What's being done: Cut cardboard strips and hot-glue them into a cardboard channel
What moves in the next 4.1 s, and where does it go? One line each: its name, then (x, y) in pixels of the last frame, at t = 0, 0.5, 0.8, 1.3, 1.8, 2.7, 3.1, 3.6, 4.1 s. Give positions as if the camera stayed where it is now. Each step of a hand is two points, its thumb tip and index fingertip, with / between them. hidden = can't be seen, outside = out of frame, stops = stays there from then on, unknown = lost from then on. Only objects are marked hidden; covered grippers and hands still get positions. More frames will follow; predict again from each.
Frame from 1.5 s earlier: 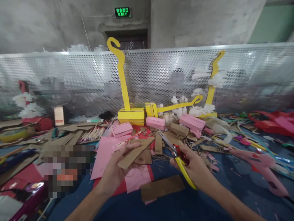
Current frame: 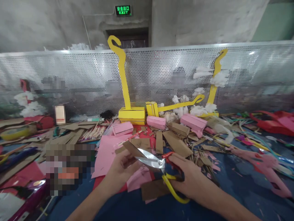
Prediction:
scissors with red and yellow handles: (164, 167) (164, 169) (164, 169) (169, 165) (162, 169) (163, 169) (164, 167) (161, 174) (161, 172)
narrow brown cardboard strip: (138, 155) (138, 157) (141, 159) (141, 159) (139, 156) (142, 158) (141, 158) (142, 164) (142, 166)
wide brown cardboard rectangle: (160, 189) (160, 189) (160, 189) (160, 189) (160, 189) (159, 196) (160, 201) stops
left hand: (143, 161)/(145, 153) (144, 164)/(144, 158) (144, 163)/(145, 158) (138, 156)/(142, 150) (140, 156)/(142, 152) (139, 158)/(142, 156) (139, 157)/(141, 154) (145, 170)/(146, 166) (148, 169)/(150, 166)
right hand: (172, 179)/(166, 168) (168, 183)/(172, 180) (170, 179)/(175, 178) (168, 174)/(177, 176) (167, 185)/(165, 172) (170, 180)/(174, 180) (169, 184)/(166, 169) (165, 190)/(170, 181) (165, 190)/(174, 183)

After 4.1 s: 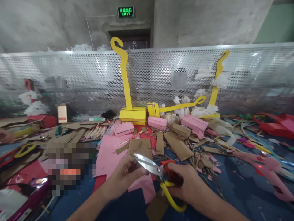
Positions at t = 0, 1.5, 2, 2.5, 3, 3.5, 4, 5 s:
scissors with red and yellow handles: (162, 173) (168, 166) (164, 173) (164, 174) (164, 174) (168, 169) (165, 171) (166, 174)
narrow brown cardboard strip: (143, 166) (138, 152) (139, 155) (138, 156) (136, 157) (139, 158) (133, 153) (134, 154)
left hand: (149, 170)/(151, 166) (141, 154)/(143, 154) (145, 161)/(146, 162) (144, 162)/(147, 163) (144, 164)/(144, 163) (142, 161)/(144, 161) (138, 155)/(139, 155) (138, 158)/(139, 156)
right hand: (166, 191)/(175, 184) (167, 183)/(169, 168) (169, 186)/(170, 178) (167, 189)/(176, 181) (166, 189)/(177, 182) (168, 182)/(176, 178) (169, 186)/(170, 173) (169, 185)/(177, 180)

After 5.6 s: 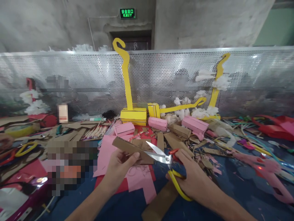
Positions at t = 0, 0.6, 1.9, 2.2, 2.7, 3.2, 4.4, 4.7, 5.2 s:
scissors with red and yellow handles: (170, 163) (173, 157) (172, 157) (173, 157) (170, 165) (167, 170) (164, 176) (165, 174) (164, 177)
narrow brown cardboard strip: (134, 150) (136, 150) (137, 152) (138, 151) (142, 155) (140, 157) (139, 162) stops
left hand: (139, 152)/(139, 149) (139, 151)/(138, 143) (136, 148)/(137, 145) (140, 151)/(138, 149) (137, 149)/(139, 147) (139, 158)/(141, 155) (142, 165)/(144, 163) (140, 164)/(142, 162) (141, 166)/(142, 160)
right hand: (170, 172)/(172, 163) (170, 164)/(177, 163) (169, 165)/(175, 161) (169, 164)/(175, 161) (168, 175)/(171, 168) (173, 182)/(168, 170) (171, 193)/(176, 188) (171, 185)/(175, 180) (172, 189)/(167, 175)

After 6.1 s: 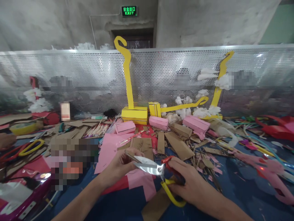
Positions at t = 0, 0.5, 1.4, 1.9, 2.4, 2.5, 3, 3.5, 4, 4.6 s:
scissors with red and yellow handles: (163, 173) (167, 165) (170, 161) (170, 160) (166, 171) (165, 173) (166, 172) (167, 168) (167, 171) (167, 172)
narrow brown cardboard strip: (139, 161) (143, 156) (136, 159) (137, 148) (137, 151) stops
left hand: (142, 164)/(141, 163) (139, 157)/(141, 154) (137, 148)/(138, 142) (136, 145)/(137, 149) (136, 151)/(139, 150) (136, 153)/(139, 152) (137, 154)/(139, 154) (136, 152)/(138, 152) (135, 152)/(137, 151) (137, 153)/(138, 153)
right hand: (172, 184)/(168, 177) (173, 174)/(172, 170) (170, 176)/(170, 158) (171, 177)/(171, 161) (170, 188)/(173, 178) (169, 191)/(174, 181) (165, 196)/(177, 183) (169, 184)/(175, 176) (171, 197)/(171, 173) (166, 188)/(172, 177)

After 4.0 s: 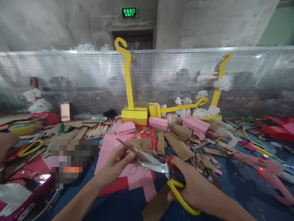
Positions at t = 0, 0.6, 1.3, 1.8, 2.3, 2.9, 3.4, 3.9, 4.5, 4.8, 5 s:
scissors with red and yellow handles: (167, 172) (167, 173) (168, 171) (171, 169) (169, 171) (170, 171) (170, 169) (175, 165) (170, 166) (174, 160) (174, 160)
narrow brown cardboard strip: (136, 152) (137, 153) (136, 153) (136, 153) (139, 154) (139, 156) (139, 155) (142, 156) (140, 153) (139, 155) (137, 155)
left hand: (135, 153)/(137, 152) (137, 154)/(138, 154) (137, 155)/(138, 155) (137, 154)/(138, 154) (140, 157)/(141, 155) (140, 157)/(141, 157) (140, 157)/(141, 157) (141, 156)/(141, 156) (140, 153)/(141, 149) (139, 153)/(138, 152) (139, 152)/(137, 151)
right hand: (171, 198)/(171, 174) (166, 189)/(172, 177) (166, 186)/(173, 176) (167, 180)/(176, 171) (169, 181)/(174, 172) (167, 177)/(175, 173) (169, 174)/(178, 173) (168, 169)/(181, 170) (169, 172)/(174, 166) (170, 166)/(177, 163) (170, 165)/(177, 163)

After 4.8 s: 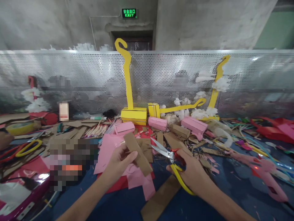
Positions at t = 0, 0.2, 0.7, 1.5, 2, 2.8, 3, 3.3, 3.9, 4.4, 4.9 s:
scissors with red and yellow handles: (173, 160) (173, 160) (173, 160) (167, 165) (166, 168) (166, 169) (166, 169) (165, 169) (165, 168) (165, 169) (165, 171)
left hand: (139, 152)/(137, 152) (139, 151)/(137, 150) (140, 152)/(141, 150) (142, 154)/(143, 151) (141, 156)/(140, 154) (140, 157)/(140, 155) (140, 157)/(140, 156) (140, 157)/(139, 155) (141, 158)/(140, 156) stops
right hand: (169, 165)/(175, 162) (169, 165)/(176, 162) (169, 165)/(174, 160) (167, 176)/(167, 163) (171, 178)/(172, 172) (169, 181)/(174, 176) (169, 181)/(175, 178) (168, 182)/(173, 178) (170, 178)/(168, 166) (173, 175)/(168, 169) (171, 179)/(174, 177)

